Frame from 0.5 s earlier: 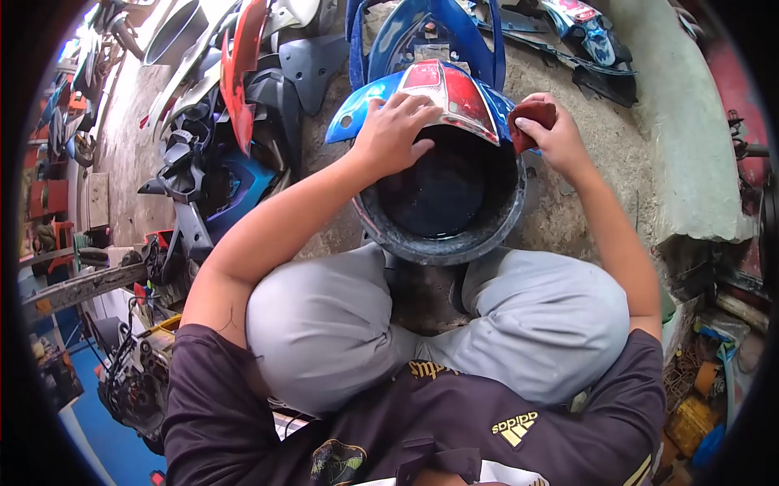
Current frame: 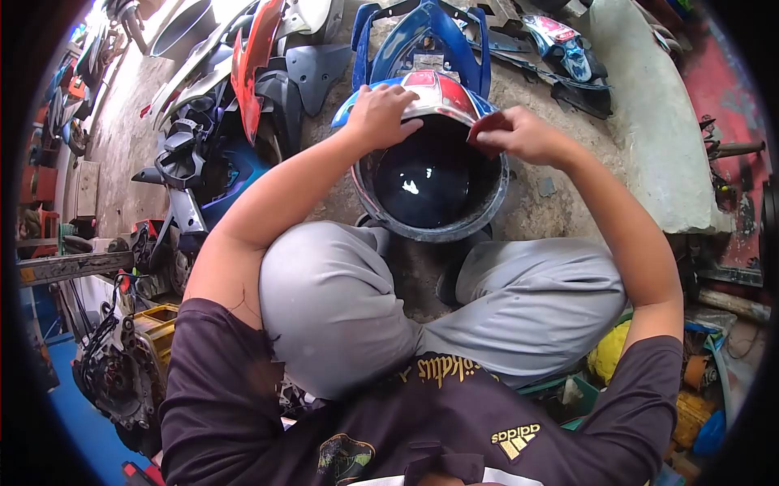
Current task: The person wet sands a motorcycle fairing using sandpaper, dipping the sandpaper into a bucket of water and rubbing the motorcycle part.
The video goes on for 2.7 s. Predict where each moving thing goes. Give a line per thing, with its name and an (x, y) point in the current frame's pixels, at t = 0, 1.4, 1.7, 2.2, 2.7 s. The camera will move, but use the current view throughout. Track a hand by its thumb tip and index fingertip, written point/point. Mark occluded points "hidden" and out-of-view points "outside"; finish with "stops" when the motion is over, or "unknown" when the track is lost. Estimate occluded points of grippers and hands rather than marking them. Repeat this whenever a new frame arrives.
blue, red and white motorcycle fairing: (432, 96) (420, 73) (409, 96) (405, 100) (412, 105)
reddish-brown sandpaper: (487, 130) (447, 157) (500, 125) (473, 111) (479, 116)
left hand: (416, 123)/(414, 100) (400, 91)/(401, 85) (398, 142)/(409, 135) (390, 154)/(405, 145) (400, 88)/(356, 75)
right hand: (480, 141)/(472, 139) (449, 163)/(441, 160) (494, 129)/(487, 131) (467, 96)/(463, 101) (474, 105)/(469, 107)

